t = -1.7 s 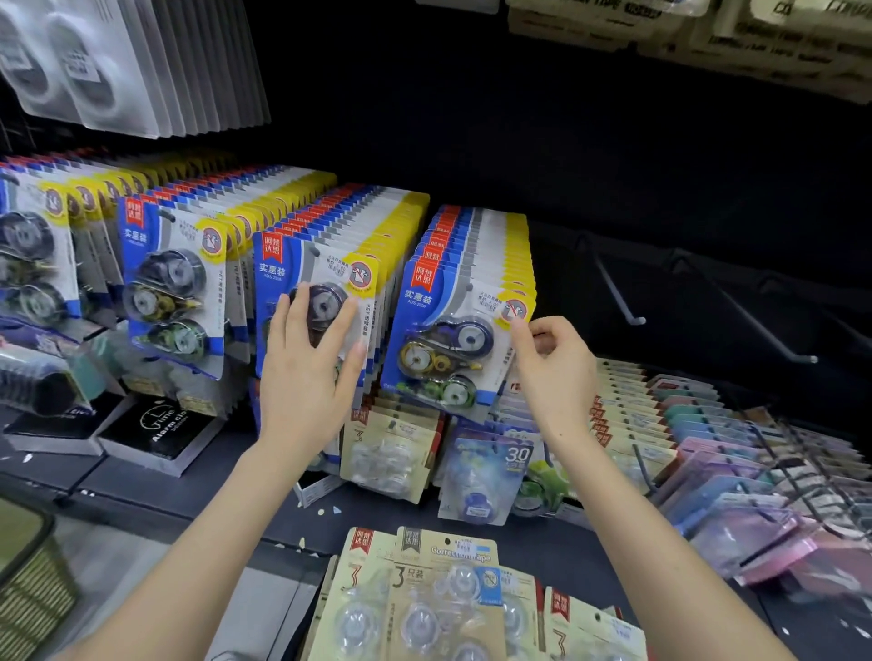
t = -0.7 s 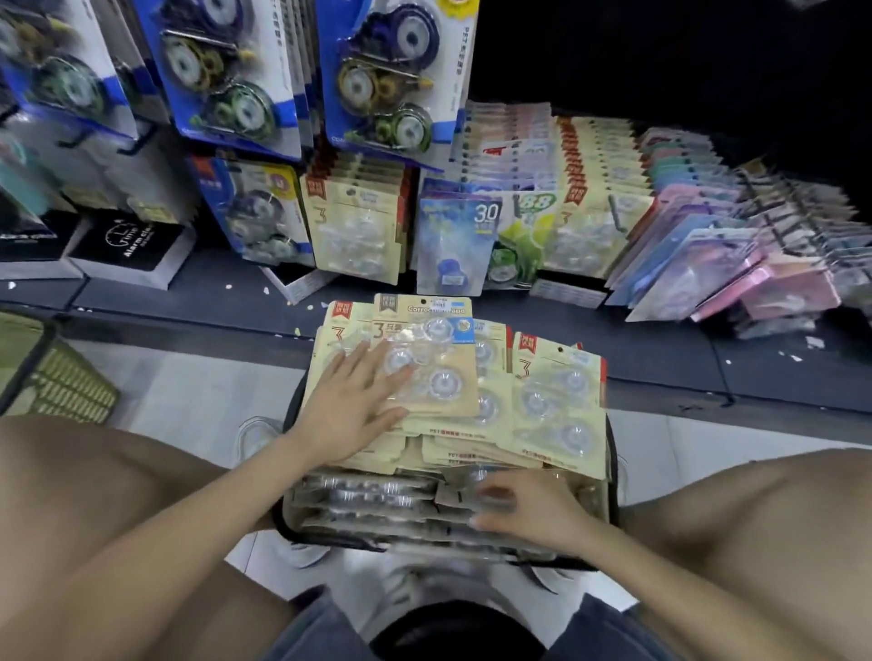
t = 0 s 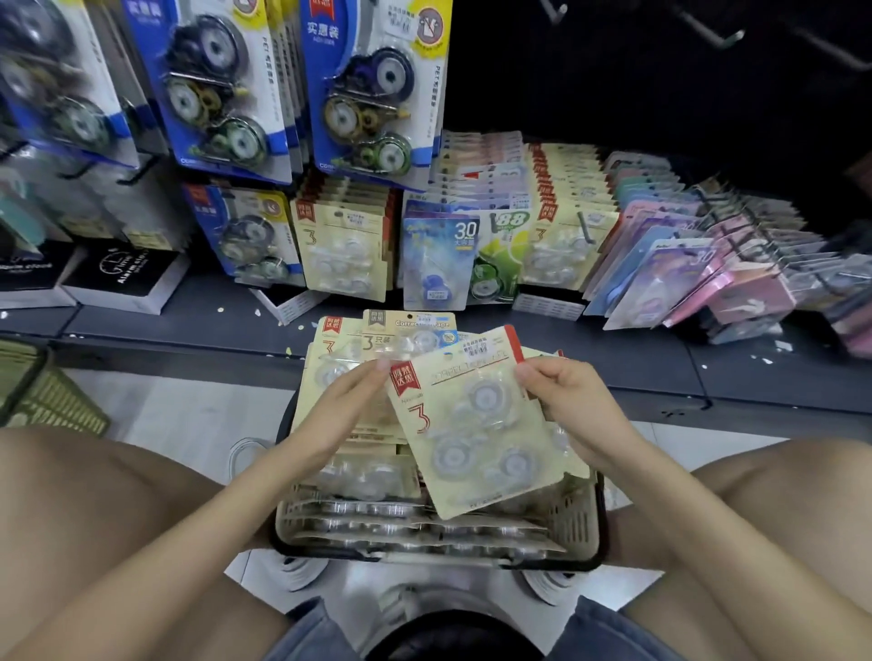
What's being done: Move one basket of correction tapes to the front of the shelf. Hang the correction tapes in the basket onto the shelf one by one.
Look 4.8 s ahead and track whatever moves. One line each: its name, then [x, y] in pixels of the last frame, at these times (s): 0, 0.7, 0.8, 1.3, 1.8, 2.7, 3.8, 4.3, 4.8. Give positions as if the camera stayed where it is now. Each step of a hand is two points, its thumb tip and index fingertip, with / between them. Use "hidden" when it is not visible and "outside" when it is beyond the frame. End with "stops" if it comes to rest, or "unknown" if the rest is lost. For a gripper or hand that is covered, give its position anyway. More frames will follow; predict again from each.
cream and red correction tape pack: [474, 423] [298, 369] [286, 371] [281, 376] [261, 347] [355, 196] [404, 3] [425, 36] [560, 119]
tan and blue correction tape pack: hidden hidden hidden hidden [411, 397] [477, 123] outside outside outside
left hand: [399, 353]/[416, 365] [276, 349]/[256, 333] [264, 354]/[244, 338] [257, 355]/[239, 338] [240, 330]/[218, 313] [377, 178]/[353, 147] outside outside [447, 38]/[441, 44]
right hand: [515, 368]/[506, 392] [351, 530]/[360, 491] [352, 542]/[358, 498] [394, 488]/[392, 496] [484, 354]/[471, 362] [478, 199]/[495, 177] [570, 80]/[587, 69] [604, 13]/[620, 12] [598, 70]/[613, 45]

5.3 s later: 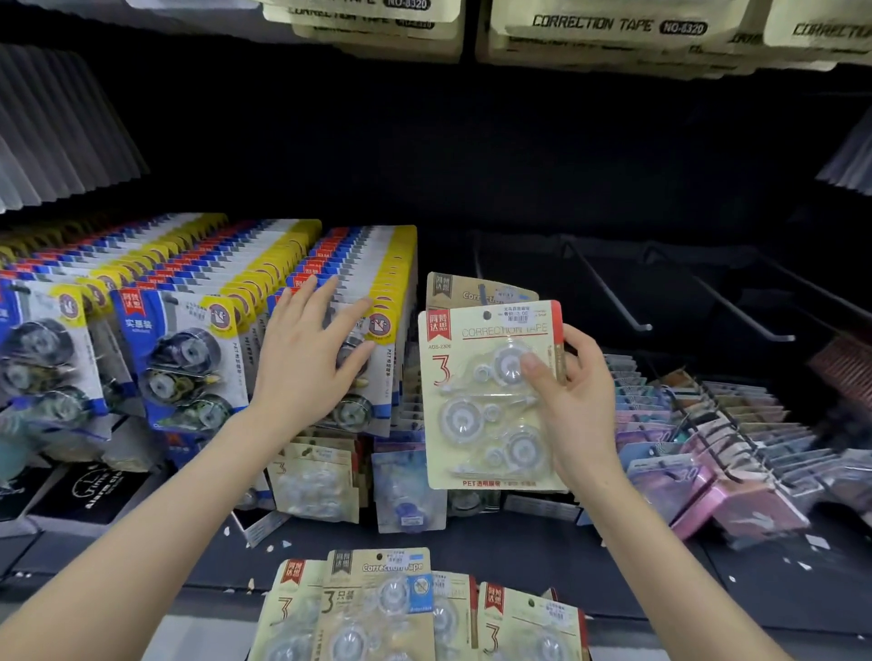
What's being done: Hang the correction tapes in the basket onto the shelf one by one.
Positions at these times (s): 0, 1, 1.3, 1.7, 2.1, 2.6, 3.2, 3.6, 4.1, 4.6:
cream and red correction tape pack: [496, 397] [473, 301] [474, 288] stops
tan and blue correction tape pack: [377, 620] [377, 620] [377, 620] [377, 620] [377, 620] [390, 621] [379, 600] [364, 581] [290, 545] [305, 521]
cream and red correction tape pack: [533, 638] [533, 638] [533, 638] [533, 638] [533, 638] [556, 650] [470, 602] [421, 606] [333, 575] [341, 559]
cream and red correction tape pack: [454, 627] [454, 627] [454, 627] [454, 627] [454, 627] [454, 627] [454, 627] [454, 627] outside [459, 629]
left hand: [369, 337]/[361, 307] [374, 328]/[365, 295] [376, 325]/[363, 289] [346, 522]/[329, 499] [384, 630]/[331, 594] [400, 625]/[360, 528] [399, 589]/[377, 542] [410, 583]/[396, 557] [335, 553]/[322, 527] [347, 545]/[336, 513]
right hand: [520, 355]/[541, 323] [494, 284]/[515, 274] [507, 305]/[544, 292] [523, 520]/[534, 507] [521, 638]/[561, 613] [532, 598]/[571, 551] [464, 563]/[501, 512] [428, 565]/[471, 521] [418, 614]/[463, 608] [470, 579]/[501, 556]

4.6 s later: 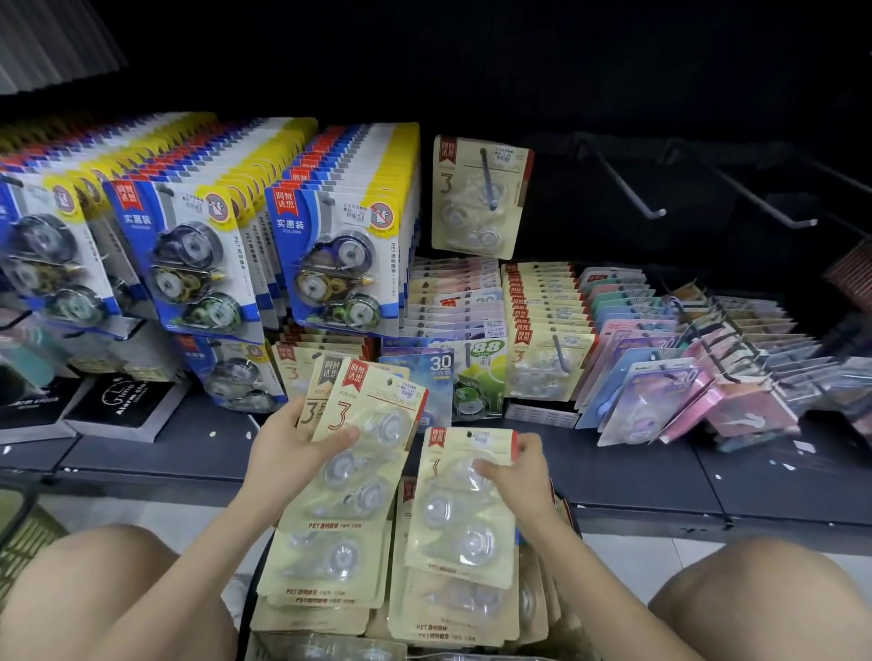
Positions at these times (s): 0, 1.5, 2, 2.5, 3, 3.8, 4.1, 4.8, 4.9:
tan and blue correction tape pack: [319, 413] [248, 136] [275, 105] [276, 111] [315, 210] [326, 235] [326, 225] [352, 164] [355, 165]
cream and red correction tape pack: [354, 447] [344, 130] [373, 105] [376, 116] [416, 193] [522, 263] [517, 246] [482, 173] [481, 155]
cream and red correction tape pack: [463, 506] [488, 232] [479, 190] [509, 59] [509, 59] [509, 59] [509, 59] hidden hidden
left hand: [358, 429]/[347, 402] [321, 132]/[298, 87] [349, 106]/[334, 80] [348, 125]/[341, 96] [353, 170]/[347, 155] [306, 166]/[272, 123] [308, 158]/[279, 118] [336, 97]/[313, 67] [340, 100]/[317, 70]
right hand: [473, 466]/[503, 448] [511, 201]/[521, 192] [498, 178]/[510, 176] [517, 120]/[524, 126] [459, 213]/[473, 208] [532, 262]/[543, 234] [525, 248]/[541, 223] [520, 188]/[537, 186] [544, 166]/[549, 172]

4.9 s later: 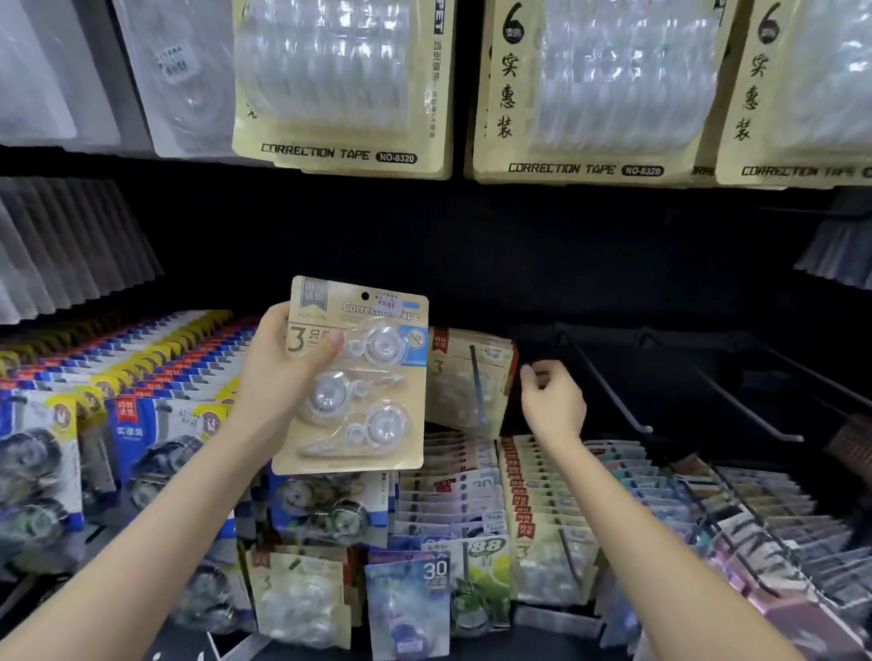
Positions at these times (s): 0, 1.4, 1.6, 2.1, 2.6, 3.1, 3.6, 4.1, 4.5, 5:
tan and blue correction tape pack: [352, 376] [508, 498] [504, 497] [486, 453] [470, 393] [469, 383] stops
left hand: [341, 333]/[323, 308] [370, 441]/[351, 405] [370, 440]/[351, 401] [371, 442]/[353, 397] [380, 449]/[376, 395] [378, 448]/[372, 399] outside outside outside outside
right hand: [529, 364]/[535, 366] [521, 452]/[543, 414] [518, 450]/[539, 412] [507, 417]/[517, 399] [493, 370]/[500, 363] [514, 392]/[528, 387] outside outside outside outside

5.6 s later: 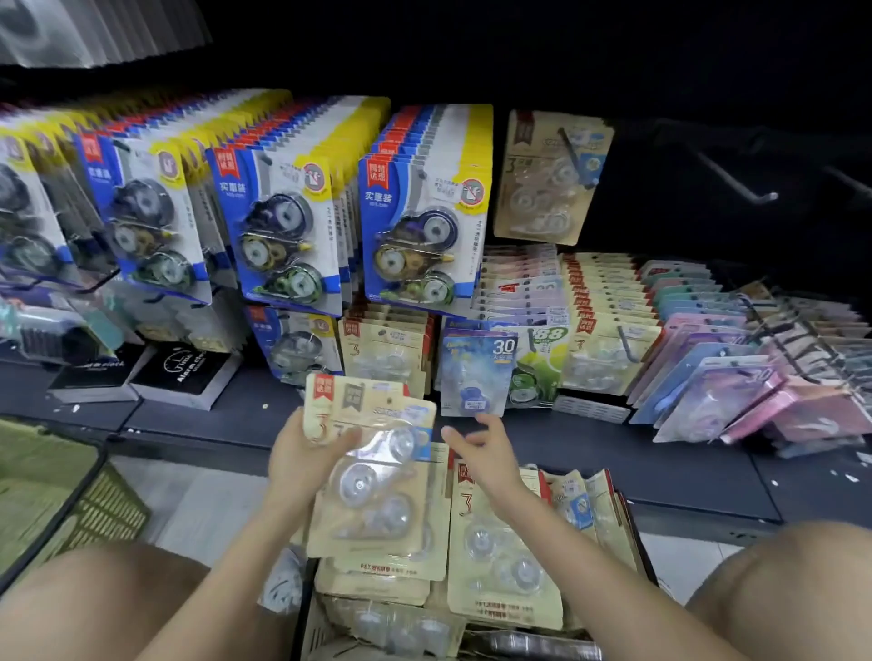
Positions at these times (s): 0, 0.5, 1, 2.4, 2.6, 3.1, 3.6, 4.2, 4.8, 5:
cream and red correction tape pack: [327, 436] [267, 390] [368, 290] [414, 47] [420, 36] [415, 24] [447, 88] [452, 146] [460, 153] [458, 156]
tan and blue correction tape pack: [372, 469] [306, 435] [380, 348] [465, 114] [471, 105] [475, 103] [510, 182] [618, 250] [586, 253] [566, 213]
cream and red correction tape pack: [402, 538] [397, 506] [738, 328] [645, 97] [631, 97] outside stops
left hand: [359, 432]/[340, 417] [302, 395]/[278, 380] [380, 311]/[363, 270] [444, 56]/[427, 26] [449, 52]/[435, 18] [453, 47]/[441, 8] [477, 95]/[459, 89] [443, 103]/[430, 88] [457, 111]/[444, 100] [458, 114]/[442, 105]
right hand: [440, 429]/[471, 417] [412, 466]/[441, 452] [604, 317]/[645, 257] [578, 166]/[593, 157] [577, 159]/[592, 150] [639, 102]/[641, 115] [557, 143]/[554, 134] [623, 202]/[637, 188] [607, 206]/[607, 194] [587, 183]/[591, 175]

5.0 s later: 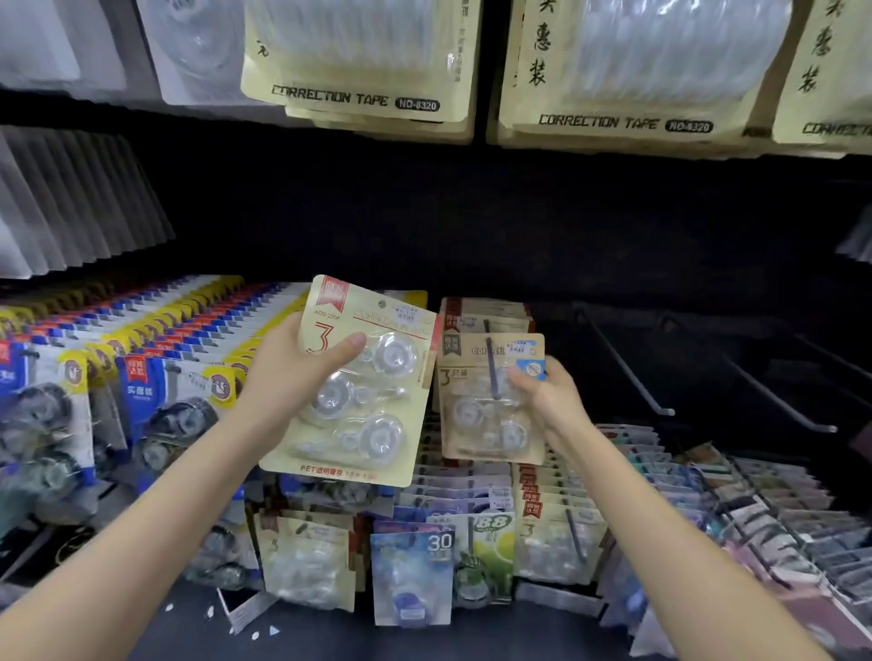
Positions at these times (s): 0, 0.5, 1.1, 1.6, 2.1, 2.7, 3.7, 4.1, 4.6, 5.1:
cream and red correction tape pack: [353, 382] [354, 382] [423, 437] [531, 472] [543, 484] [489, 384] [480, 376] stops
tan and blue correction tape pack: [492, 398] [479, 373] [482, 361] [482, 361] [482, 361] hidden hidden hidden hidden hidden
left hand: [362, 333]/[351, 320] [364, 336]/[354, 320] [420, 392]/[405, 369] [409, 399]/[390, 374] [409, 401]/[392, 375] [393, 368]/[390, 345] [310, 496]/[304, 473] outside outside outside/[298, 611]
right hand: [508, 372]/[513, 362] [499, 359]/[520, 366] [444, 397]/[463, 358] [519, 426]/[531, 380] [524, 423]/[530, 387] [504, 363]/[510, 349] [544, 585]/[568, 598] outside outside [558, 612]/[559, 568]

